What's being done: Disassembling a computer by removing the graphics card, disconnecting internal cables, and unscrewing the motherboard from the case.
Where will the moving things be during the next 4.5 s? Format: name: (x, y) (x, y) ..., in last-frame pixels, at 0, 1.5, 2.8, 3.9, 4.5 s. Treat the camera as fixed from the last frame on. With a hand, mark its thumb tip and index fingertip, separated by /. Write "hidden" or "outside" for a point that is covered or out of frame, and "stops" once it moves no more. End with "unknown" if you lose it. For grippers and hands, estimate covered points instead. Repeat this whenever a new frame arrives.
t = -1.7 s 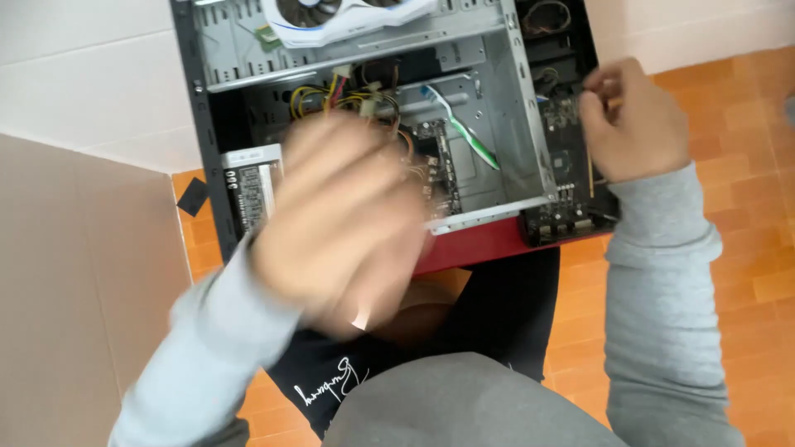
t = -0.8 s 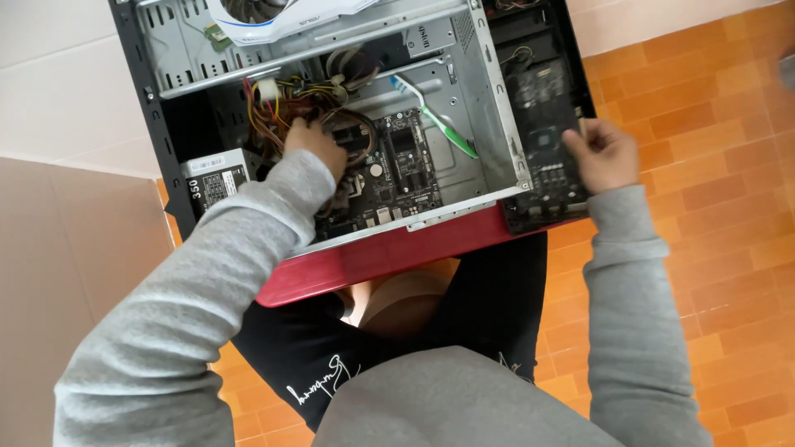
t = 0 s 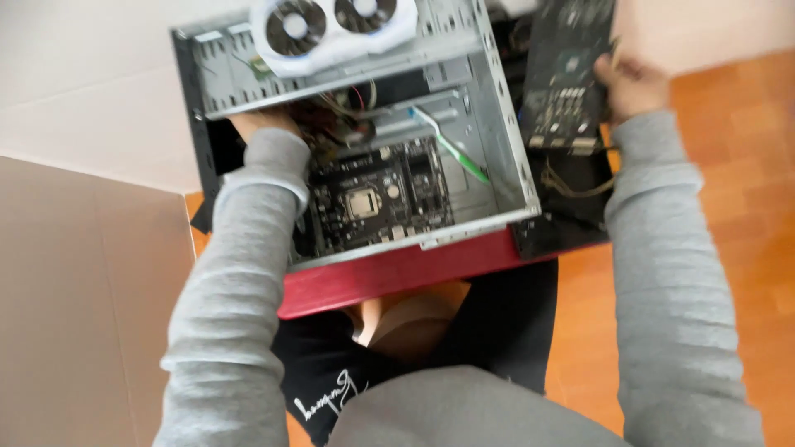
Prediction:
black graphics card circuit board: (569, 68) (529, 91) stops
bundle of colored power cables: (320, 127) (306, 139) (306, 127) (295, 135) (298, 113)
black-handled screwdriver: hidden hidden (568, 223) (578, 213) (598, 186)
left hand: (288, 117)/(264, 82) (347, 200)/(339, 180) (304, 160)/(269, 125) (358, 181)/(344, 169) (304, 144)/(286, 119)
right hand: (601, 60)/(608, 58) (575, 191)/(578, 191) (523, 262)/(526, 245) (567, 217)/(574, 202) (581, 193)/(594, 172)

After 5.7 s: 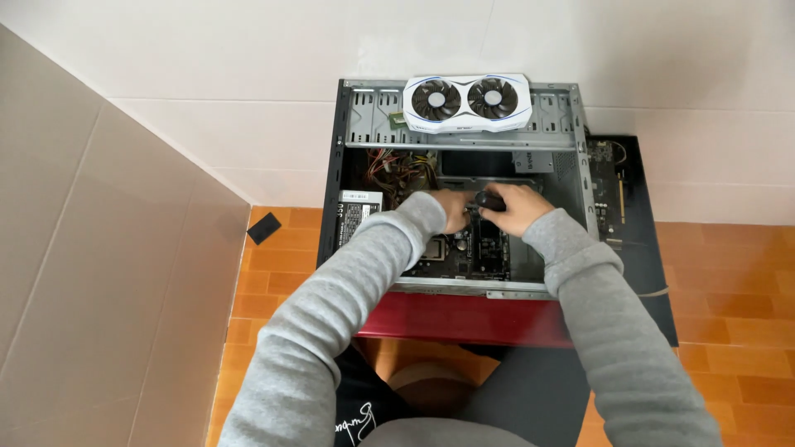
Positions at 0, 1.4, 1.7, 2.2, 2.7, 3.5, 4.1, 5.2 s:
bundle of colored power cables: (404, 174) (392, 167) (390, 166) (382, 163) (373, 162) (391, 164) (397, 170) (391, 166)
left hand: (468, 219)/(469, 199) (425, 196)/(416, 184) (425, 184)/(417, 173) (413, 166)/(402, 156) (407, 145)/(396, 134) (432, 182)/(435, 176) (420, 211)/(415, 215) (430, 181)/(422, 189)

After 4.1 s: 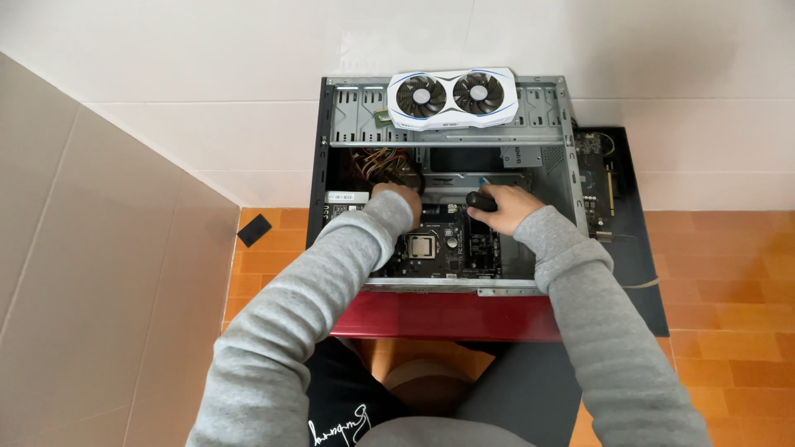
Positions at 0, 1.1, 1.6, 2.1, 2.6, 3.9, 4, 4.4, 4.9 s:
black-handled screwdriver: (481, 201) (481, 202) (481, 202) (495, 178) (505, 173) (486, 182) (485, 181) (482, 180) (480, 172)
left hand: (409, 210)/(405, 214) (419, 179)/(411, 187) (398, 188)/(388, 196) (407, 191)/(397, 203) (396, 201)/(391, 201) (438, 190)/(442, 190) (438, 195)/(444, 199) (441, 196)/(440, 203) (437, 190)/(437, 193)
right hand: (469, 211)/(479, 204) (470, 212)/(479, 206) (468, 213)/(478, 205) (474, 183)/(489, 190) (478, 163)/(489, 181) (469, 180)/(485, 194) (467, 179)/(486, 197) (466, 180)/(489, 193) (466, 177)/(495, 192)

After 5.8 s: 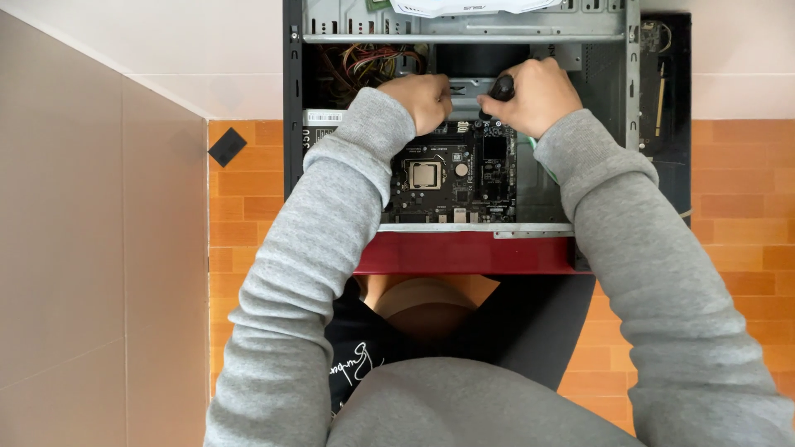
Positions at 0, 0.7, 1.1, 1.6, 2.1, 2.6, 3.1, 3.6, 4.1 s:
right hand: (478, 101)/(502, 105) (474, 89)/(503, 106) (490, 93)/(505, 86) (495, 92)/(505, 87) (495, 92)/(504, 89) (492, 97)/(497, 93) (482, 96)/(498, 98) (488, 102)/(492, 96) (480, 107)/(488, 101)

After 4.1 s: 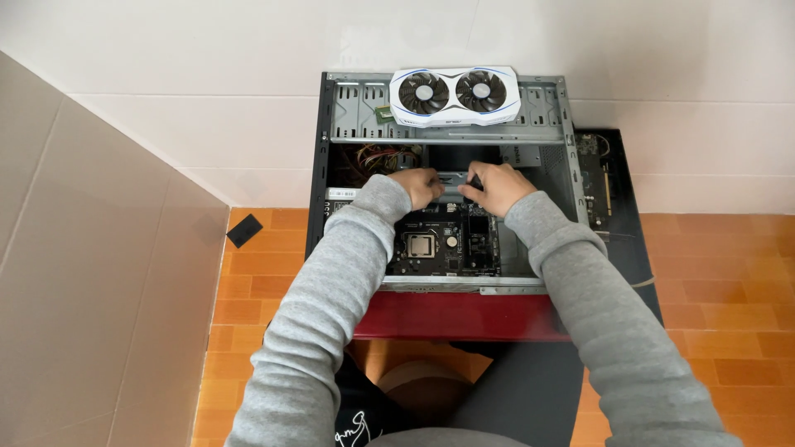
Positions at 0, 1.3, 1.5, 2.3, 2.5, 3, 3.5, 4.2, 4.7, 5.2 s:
right hand: (463, 188)/(469, 184) (476, 196)/(482, 189) (478, 197)/(482, 189) (470, 190)/(474, 181) (468, 188)/(475, 182) (468, 182)/(479, 181) (475, 194)/(476, 186) (467, 200)/(464, 194) (463, 185)/(469, 179) (461, 185)/(478, 178)

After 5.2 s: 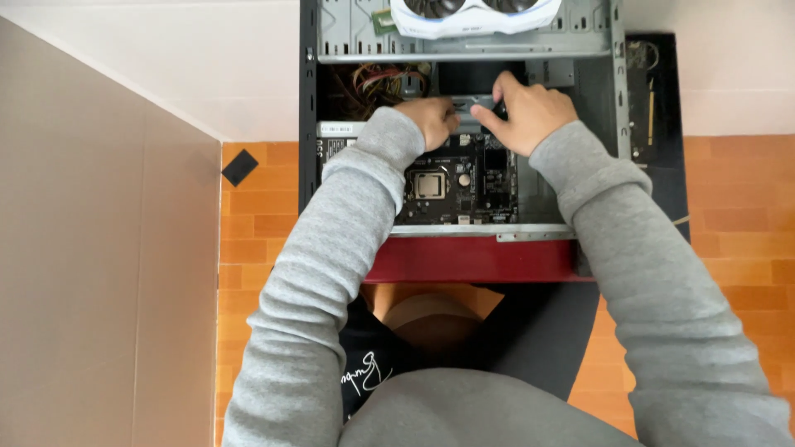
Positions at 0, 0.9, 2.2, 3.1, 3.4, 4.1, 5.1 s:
left hand: (462, 119)/(448, 121) (462, 119)/(453, 111) (462, 117)/(452, 110) (460, 117)/(452, 114) (458, 116)/(454, 114) (462, 113)/(476, 116) (459, 112)/(474, 115)
right hand: (479, 113)/(499, 104) (497, 111)/(507, 97) (501, 107)/(509, 101) (501, 117)/(507, 101) (499, 112)/(509, 99) (499, 106)/(508, 95) (500, 113)/(510, 99)

